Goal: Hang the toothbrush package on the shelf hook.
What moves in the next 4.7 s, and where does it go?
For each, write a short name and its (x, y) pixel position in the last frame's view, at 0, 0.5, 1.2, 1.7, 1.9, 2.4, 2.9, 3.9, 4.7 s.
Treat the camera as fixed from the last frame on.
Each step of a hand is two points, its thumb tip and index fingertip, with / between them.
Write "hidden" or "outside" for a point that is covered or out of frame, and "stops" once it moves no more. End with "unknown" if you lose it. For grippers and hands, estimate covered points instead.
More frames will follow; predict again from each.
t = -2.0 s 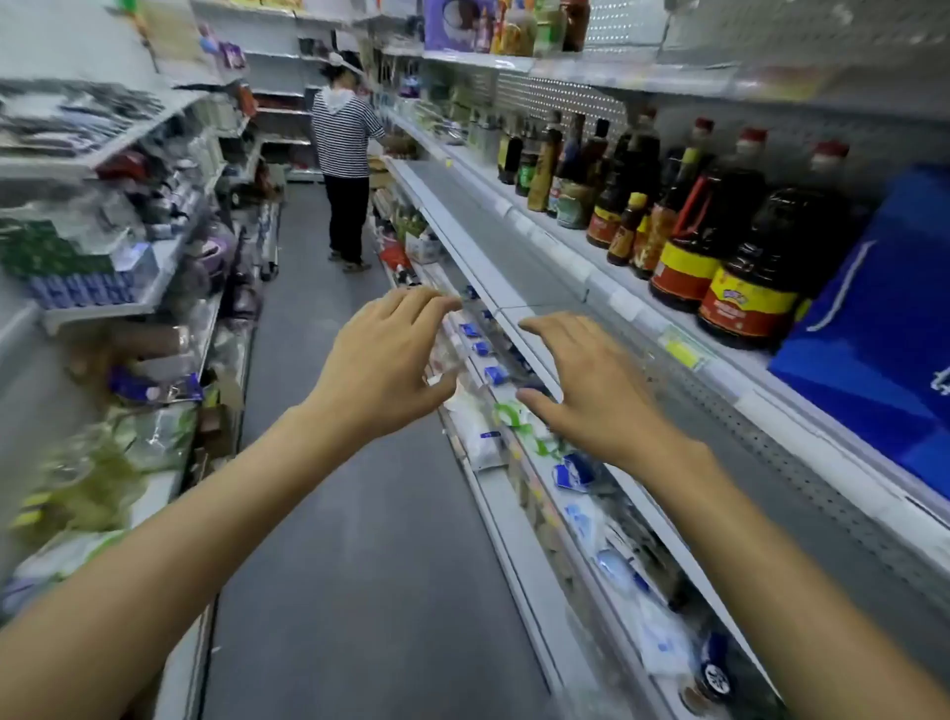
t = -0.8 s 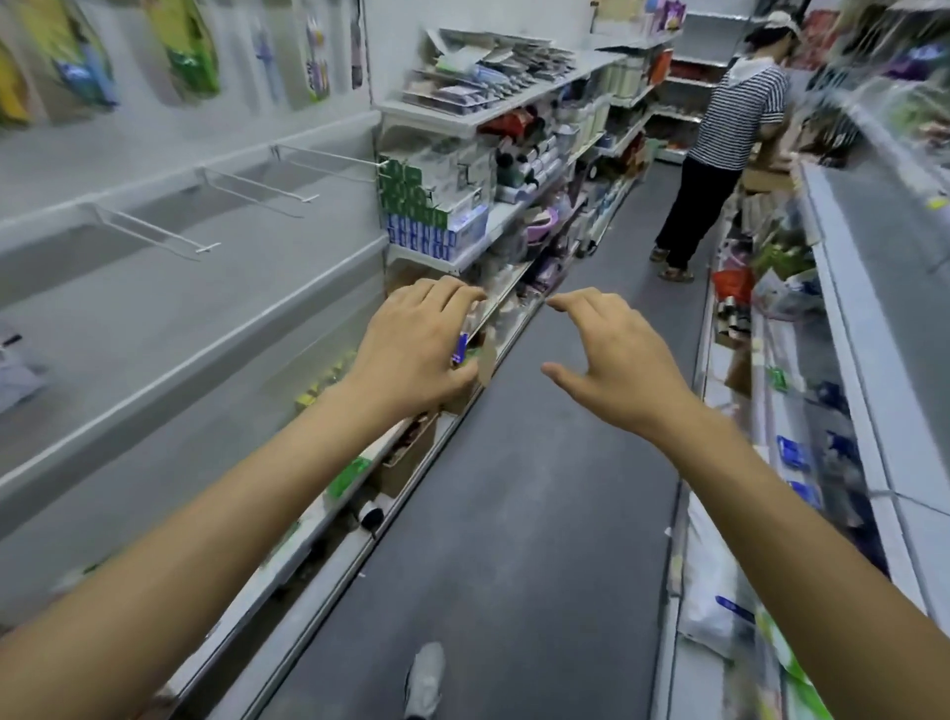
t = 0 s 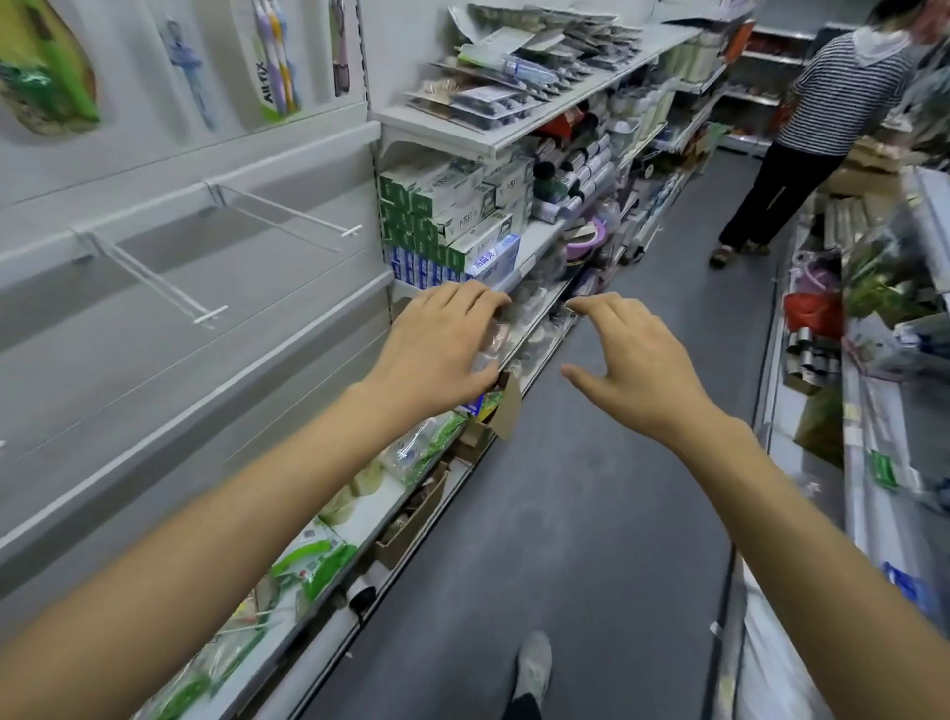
white six-pack of Yikojife toothbrushes: hidden (503, 81) (503, 81) (503, 81) (503, 81) (503, 81) (505, 69) (475, 25) (430, 75)
blue toothbrush in clear package: hidden (524, 67) (524, 67) (524, 67) (524, 67) (510, 56) (505, 47) (510, 41) (482, 45)
left hand: (495, 360)/(498, 303) (594, 245)/(592, 203) (580, 146)/(578, 113) (530, 76)/(519, 49) (507, 65)/(488, 59) (493, 71)/(494, 79) (502, 35)/(492, 52) (464, 27)/(451, 26) (433, 107)/(392, 87)
right hand: (565, 366)/(574, 303) (645, 238)/(649, 192) (625, 151)/(624, 114) (591, 87)/(585, 57) (566, 65)/(557, 39) (515, 72)/(506, 59) (515, 57)/(506, 50) (512, 49)/(507, 51) (472, 37)/(471, 29)

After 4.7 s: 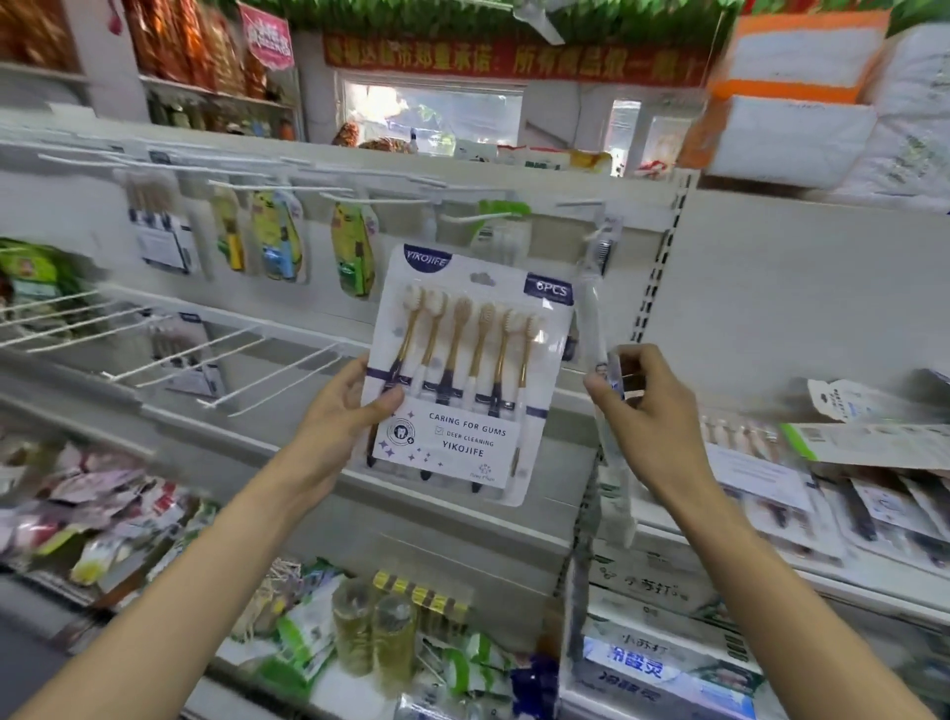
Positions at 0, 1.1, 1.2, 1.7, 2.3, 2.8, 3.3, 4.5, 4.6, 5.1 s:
white six-pack of Yikojife toothbrushes: (463, 374) (224, 339) (225, 341) (182, 333) (193, 334) (201, 331) (212, 356) outside outside outside
blue toothbrush in clear package: (606, 389) (344, 287) (337, 285) (324, 278) (357, 279) (412, 261) (419, 274) stops
left hand: (405, 398)/(402, 360) (178, 373)/(166, 338) (176, 372)/(175, 334) (136, 355)/(160, 322) (151, 358)/(160, 323) (138, 355)/(173, 324) (148, 385)/(161, 350) outside outside outside
right hand: (590, 372)/(604, 365) (320, 304)/(348, 296) (315, 301)/(343, 293) (301, 298)/(329, 297) (341, 292)/(360, 293) (398, 273)/(411, 276) (404, 293)/(439, 282) outside outside outside

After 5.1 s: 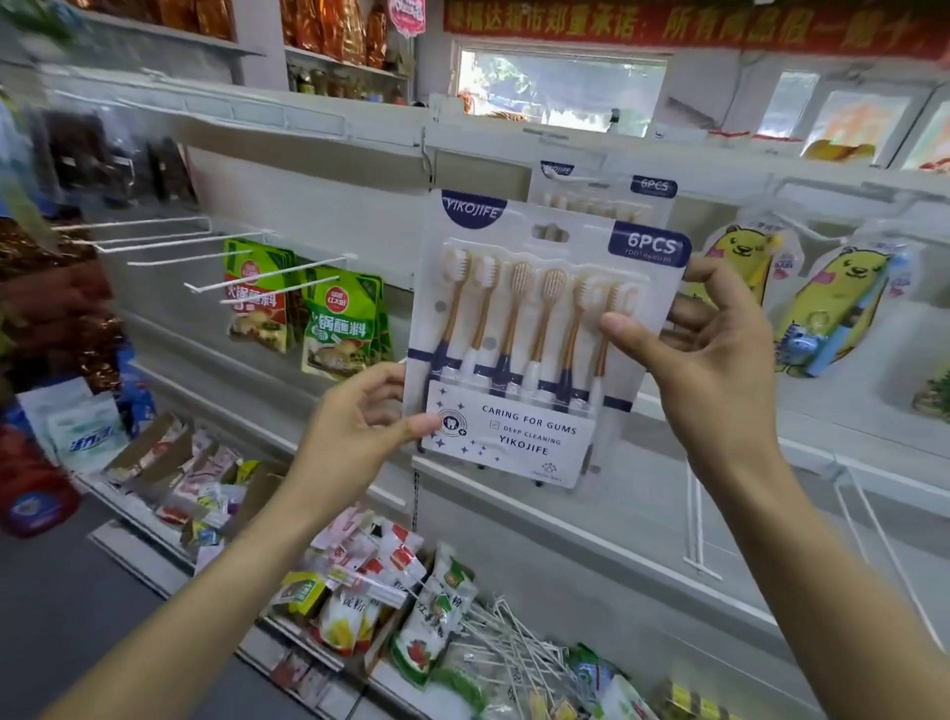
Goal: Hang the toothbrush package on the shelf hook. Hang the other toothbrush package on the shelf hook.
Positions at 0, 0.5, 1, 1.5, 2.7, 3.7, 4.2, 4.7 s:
white six-pack of Yikojife toothbrushes: (542, 338) (531, 273) (548, 275) (578, 256) stops
left hand: (442, 422)/(435, 382) (442, 351)/(439, 321) (466, 337)/(466, 308) (519, 302)/(512, 288) (539, 397)/(559, 366) outside outside outside
right hand: (604, 320)/(646, 277) (586, 250)/(635, 213) (596, 250)/(639, 222) (616, 231)/(650, 208) (648, 441)/(670, 412) unknown

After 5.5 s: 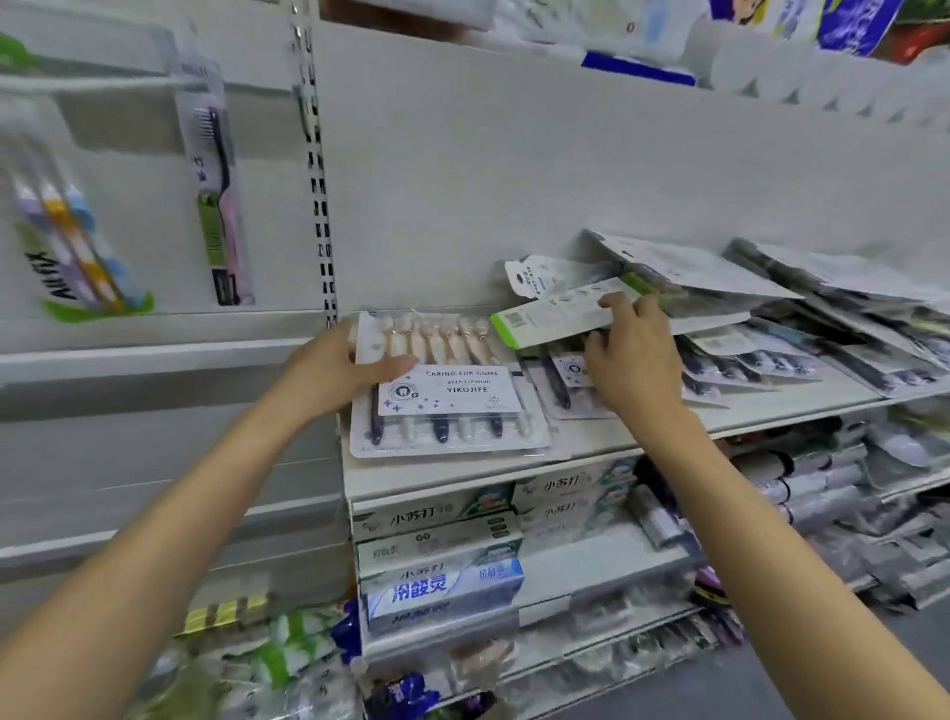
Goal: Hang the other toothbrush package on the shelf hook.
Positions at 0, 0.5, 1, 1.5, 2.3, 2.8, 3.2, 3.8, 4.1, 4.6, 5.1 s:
white six-pack of Yikojife toothbrushes: (442, 380) (408, 373) (348, 372) (273, 402) (125, 446) outside hidden hidden hidden hidden hidden
green All-fix toothbrush three-pack: (567, 312) (572, 299) (531, 309) (477, 320) (334, 380) outside outside hidden outside hidden hidden
left hand: (418, 361)/(398, 348) (371, 360)/(330, 319) (290, 375)/(277, 343) (199, 412)/(189, 379) outside outside unknown
right hand: (603, 335)/(609, 303) (587, 305)/(592, 296) (558, 302)/(561, 304) (516, 335)/(513, 303) (278, 387)/(314, 316) outside unknown

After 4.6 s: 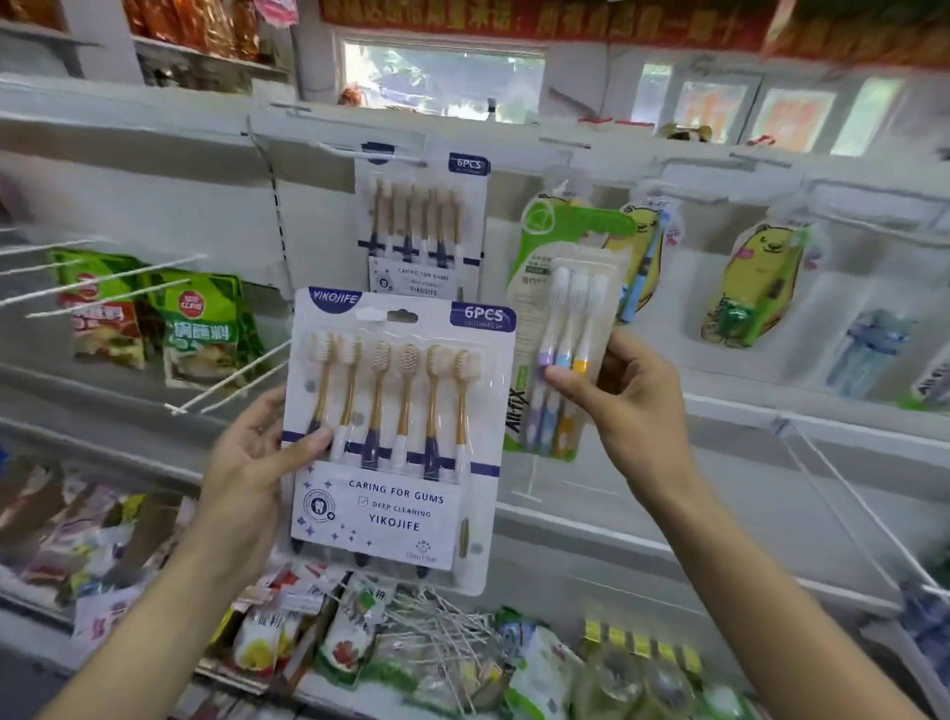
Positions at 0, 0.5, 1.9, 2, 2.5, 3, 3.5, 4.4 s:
white six-pack of Yikojife toothbrushes: (395, 439) (348, 431) (353, 394) (348, 397) (361, 427) (444, 473) (697, 528) (770, 539)
green All-fix toothbrush three-pack: (564, 330) (521, 301) (545, 259) (546, 259) (540, 287) (713, 384) outside outside
left hand: (329, 445)/(322, 394) (297, 427)/(302, 377) (306, 385)/(304, 352) (300, 386)/(306, 353) (307, 413)/(315, 373) (370, 458)/(406, 393) (634, 515)/(627, 455) (712, 527)/(708, 465)
right hand: (550, 370)/(558, 334) (516, 318)/(526, 294) (548, 284)/(549, 285) (548, 284)/(549, 281) (534, 336)/(536, 329) (694, 445)/(691, 433) outside outside

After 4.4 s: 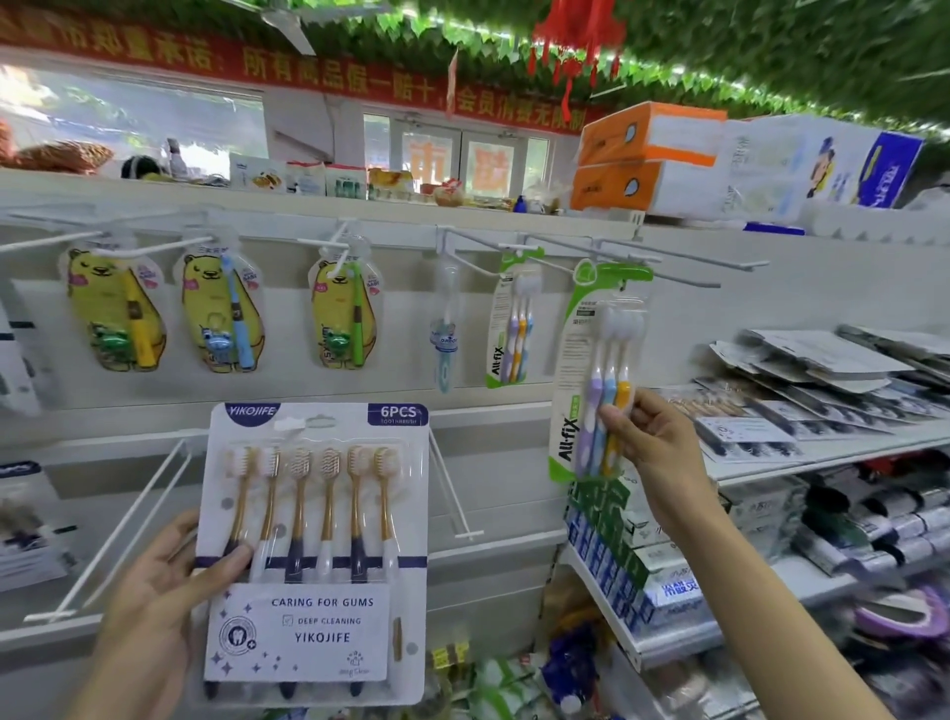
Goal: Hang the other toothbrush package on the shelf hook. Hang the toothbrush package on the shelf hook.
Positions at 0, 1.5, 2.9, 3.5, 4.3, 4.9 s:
white six-pack of Yikojife toothbrushes: (312, 552) (241, 552) outside outside outside outside
green All-fix toothbrush three-pack: (600, 371) (523, 331) hidden hidden hidden hidden
left hand: (248, 565)/(239, 504) (197, 581)/(163, 529) outside outside outside outside
right hand: (607, 410)/(597, 402) (523, 354)/(551, 348) outside outside outside outside

